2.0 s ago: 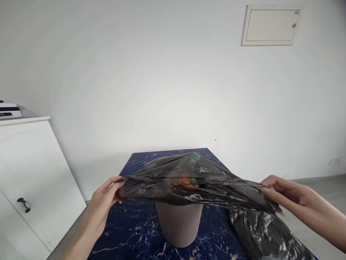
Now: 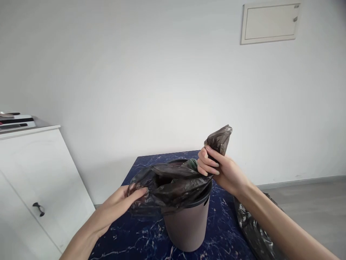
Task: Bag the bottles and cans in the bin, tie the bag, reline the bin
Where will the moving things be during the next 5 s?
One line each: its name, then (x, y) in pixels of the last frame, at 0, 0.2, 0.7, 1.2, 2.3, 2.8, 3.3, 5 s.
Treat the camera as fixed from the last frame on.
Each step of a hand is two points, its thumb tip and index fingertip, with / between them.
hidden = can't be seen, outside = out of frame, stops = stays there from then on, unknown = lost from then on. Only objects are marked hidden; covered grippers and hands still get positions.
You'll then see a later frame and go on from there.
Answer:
black trash bag with bottles and cans: (176, 184) (179, 181) (180, 182) (181, 186) (182, 179) (182, 175) (179, 173) hidden
left hand: (144, 188)/(140, 195) (144, 181)/(133, 196) (149, 166)/(147, 178) (163, 149)/(166, 154) (168, 148)/(175, 153) (152, 132)/(152, 145) (148, 127)/(146, 144) (278, 181)/(327, 258)
right hand: (204, 145)/(206, 160) (207, 144)/(210, 158) (188, 163)/(188, 160) (163, 169)/(165, 169) (176, 132)/(175, 145) (197, 123)/(194, 138) (196, 101)/(191, 123) unknown

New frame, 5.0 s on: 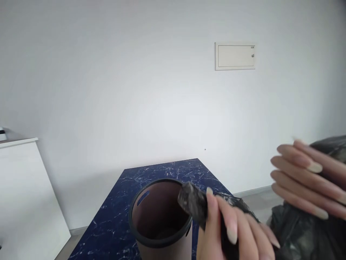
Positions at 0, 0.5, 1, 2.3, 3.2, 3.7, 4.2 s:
black trash bag with bottles and cans: (295, 235) (196, 249) (185, 250) outside outside outside (196, 253)

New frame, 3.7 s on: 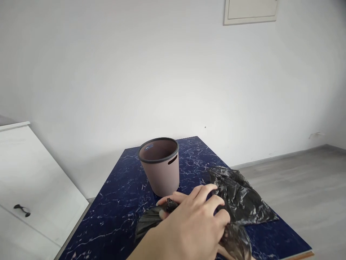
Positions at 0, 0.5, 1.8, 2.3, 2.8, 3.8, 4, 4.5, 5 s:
black trash bag with bottles and cans: (227, 242) (187, 221) (185, 245) (175, 241) (177, 245) (190, 253) (179, 250) (181, 252) (187, 252)
left hand: (222, 235)/(227, 233) (192, 222)/(173, 190) (195, 232)/(191, 229) (163, 188)/(171, 199) (171, 199)/(177, 222) (195, 223)/(199, 229) (188, 213)/(187, 228) (184, 207)/(182, 223) (186, 204)/(193, 202)
right hand: (177, 212)/(175, 198) (186, 181)/(176, 189) (197, 204)/(199, 201) (190, 201)/(187, 200) (197, 181)/(197, 191) (190, 190)/(184, 204) (189, 203)/(196, 226) (214, 219)/(196, 213) (202, 207)/(203, 216)

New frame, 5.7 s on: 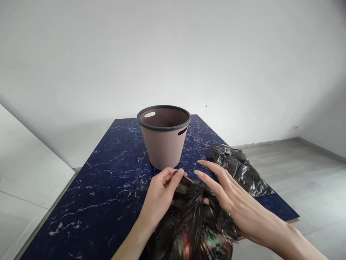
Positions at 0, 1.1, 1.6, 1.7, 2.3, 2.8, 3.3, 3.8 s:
black trash bag with bottles and cans: (192, 224) (154, 220) (132, 210) (133, 209) (198, 204) (191, 187) (178, 149) (202, 132)
mauve plastic bin with dark rim: (164, 137) (164, 137) (164, 137) (164, 137) (164, 137) (166, 133) (113, 133) (121, 151)
left hand: (186, 169)/(187, 180) (127, 169)/(126, 180) (110, 179)/(102, 168) (108, 185)/(106, 177) (169, 210)/(171, 184) (162, 138)/(161, 123) (123, 137)/(120, 134) (112, 156)/(111, 150)
right hand: (221, 194)/(195, 174) (204, 219)/(190, 189) (203, 219)/(193, 194) (202, 222)/(192, 196) unknown

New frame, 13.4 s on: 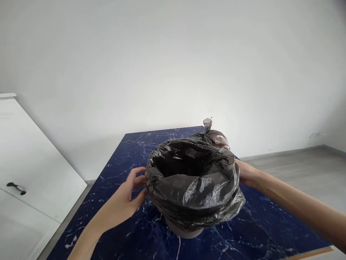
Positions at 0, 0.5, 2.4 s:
mauve plastic bin with dark rim: (185, 230) (185, 230) (254, 182)
empty black trash bag: (192, 182) (189, 184) (267, 155)
left hand: (149, 188)/(151, 169) (166, 207)/(155, 197) (160, 231)/(162, 215)
right hand: (208, 164)/(205, 157) (218, 195)/(205, 172) (277, 174)/(282, 155)

